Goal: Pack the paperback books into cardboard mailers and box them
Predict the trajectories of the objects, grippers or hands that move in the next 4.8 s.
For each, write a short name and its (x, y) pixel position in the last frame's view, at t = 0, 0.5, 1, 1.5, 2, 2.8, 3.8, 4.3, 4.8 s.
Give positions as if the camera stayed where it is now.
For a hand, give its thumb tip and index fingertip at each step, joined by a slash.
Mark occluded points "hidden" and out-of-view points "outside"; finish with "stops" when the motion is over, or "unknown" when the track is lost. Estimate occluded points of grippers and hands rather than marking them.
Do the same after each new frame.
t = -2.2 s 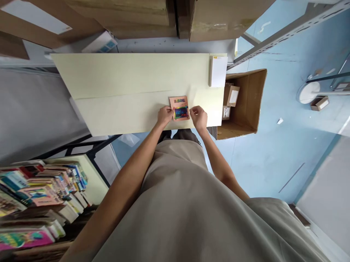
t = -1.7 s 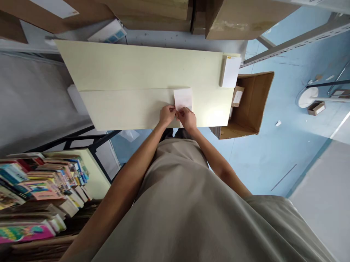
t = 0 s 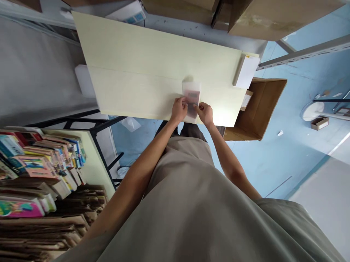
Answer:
small pink paperback book: (191, 103) (181, 96) (177, 102) stops
white foam wrapping sheet: (191, 99) (181, 94) (177, 100) stops
black and yellow utility knife: hidden hidden hidden outside outside (194, 85) (171, 91) (169, 91) (167, 102)
left hand: (186, 105)/(187, 99) (174, 96)/(173, 98) (166, 102)/(169, 97) (162, 90)/(165, 87) outside (167, 104)/(169, 101) (166, 94)/(170, 83) stops
right hand: (192, 102)/(198, 110) (173, 104)/(177, 105) (184, 103)/(186, 101) (188, 88)/(191, 89) unknown

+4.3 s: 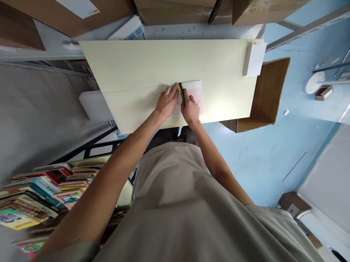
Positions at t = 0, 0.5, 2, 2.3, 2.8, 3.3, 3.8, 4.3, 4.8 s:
small pink paperback book: (194, 100) (194, 100) (194, 100) (194, 100) (192, 102) (201, 98) (226, 93) (219, 86) (243, 80)
white foam wrapping sheet: (194, 97) (194, 97) (194, 97) (194, 97) (192, 100) (201, 96) (226, 89) (221, 81) (249, 74)
black and yellow utility knife: (183, 95) (185, 106) outside hidden hidden hidden hidden hidden hidden
right hand: (182, 99)/(183, 87) (187, 112)/(185, 97) outside unknown

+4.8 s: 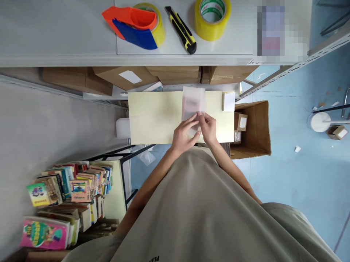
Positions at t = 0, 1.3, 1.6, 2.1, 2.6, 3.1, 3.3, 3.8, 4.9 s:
small pink paperback book: (192, 110) (136, 116) (137, 110) stops
white foam wrapping sheet: (193, 107) (133, 113) (135, 109) (121, 109) stops
brown cardboard mailer box: hidden hidden hidden hidden outside outside outside outside (40, 220)
left hand: (201, 130)/(201, 123) (131, 117)/(133, 119) (134, 112)/(134, 111) (119, 112)/(126, 111) (105, 163)/(110, 152) (72, 249)/(77, 228) outside outside outside
right hand: (199, 110)/(201, 123) (141, 116)/(145, 119) (144, 111)/(144, 113) (126, 124)/(132, 124) (111, 179)/(117, 172) (91, 248)/(102, 233) outside outside outside/(80, 232)

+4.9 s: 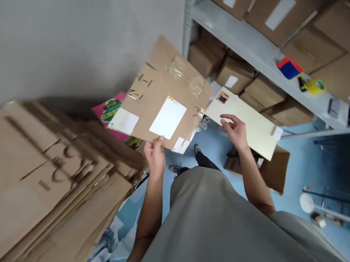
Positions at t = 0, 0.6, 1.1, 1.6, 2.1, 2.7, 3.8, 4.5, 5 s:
brown cardboard mailer box: (163, 98) (250, 117) (260, 118) (262, 115) (264, 117) (271, 114) (296, 104) stops
orange and blue tape dispenser: (290, 68) (290, 68) (290, 68) (290, 68) (290, 68) (290, 68) (290, 68) (281, 67) (277, 98)
left hand: (164, 135)/(160, 131) (242, 111)/(235, 111) (253, 106)/(250, 108) (253, 104)/(246, 108) (254, 115)/(247, 114) (256, 117)/(254, 107) (267, 102)/(263, 101) (304, 72)/(294, 78) (276, 104)/(272, 105)
right hand: (221, 119)/(220, 117) (267, 126)/(266, 126) (267, 125)/(264, 125) (276, 120)/(266, 122) (272, 122)/(265, 125) (276, 123)/(266, 126) (286, 115)/(281, 116) (279, 68)/(282, 68) (279, 99)/(270, 103)

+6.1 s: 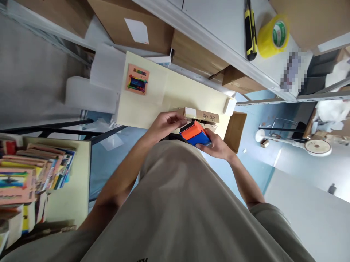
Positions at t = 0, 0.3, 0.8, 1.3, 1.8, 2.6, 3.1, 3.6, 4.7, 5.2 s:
brown cardboard mailer box: (200, 117) (200, 117) (192, 120) (192, 118) (193, 118) (191, 118) (193, 120) (196, 121) (203, 124) (206, 122)
orange and blue tape dispenser: (195, 134) (196, 136) (209, 128) (199, 123) (198, 123) (197, 124) (197, 126) (201, 128) (219, 124) (234, 126)
left hand: (188, 121)/(184, 122) (185, 123)/(183, 126) (175, 116)/(172, 120) (180, 115)/(177, 120) (183, 116)/(181, 119) (196, 129)/(187, 113) (193, 127)/(188, 115) unknown
right hand: (194, 145)/(199, 138) (194, 141)/(203, 142) (202, 131)/(221, 137) (192, 125)/(210, 129) (191, 124)/(208, 128) (190, 125)/(207, 131) (189, 128)/(206, 131) (192, 131)/(209, 133) (216, 129)/(224, 130) (236, 127)/(239, 127)

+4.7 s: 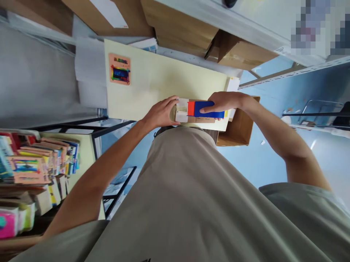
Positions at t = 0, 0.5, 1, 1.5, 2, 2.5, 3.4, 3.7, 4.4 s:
brown cardboard mailer box: (191, 111) (196, 109) (186, 108) (188, 108) (188, 104) (188, 104) (188, 107) (188, 107) (189, 104)
orange and blue tape dispenser: (205, 109) (228, 111) (231, 109) (218, 111) (214, 110) (214, 105) outside outside outside
left hand: (182, 126)/(181, 103) (183, 122)/(180, 102) (173, 119)/(171, 100) (174, 117)/(172, 103) (197, 124)/(194, 99) (198, 120)/(194, 96) (187, 36)/outside (172, 99)/(158, 87) (176, 109)/(173, 110)
right hand: (196, 115)/(211, 116) (229, 112)/(235, 112) (229, 109)/(237, 111) (215, 113)/(219, 112) (212, 112)/(219, 112) (211, 107)/(213, 108) outside (204, 48)/(203, 25) (208, 103)/(203, 105)

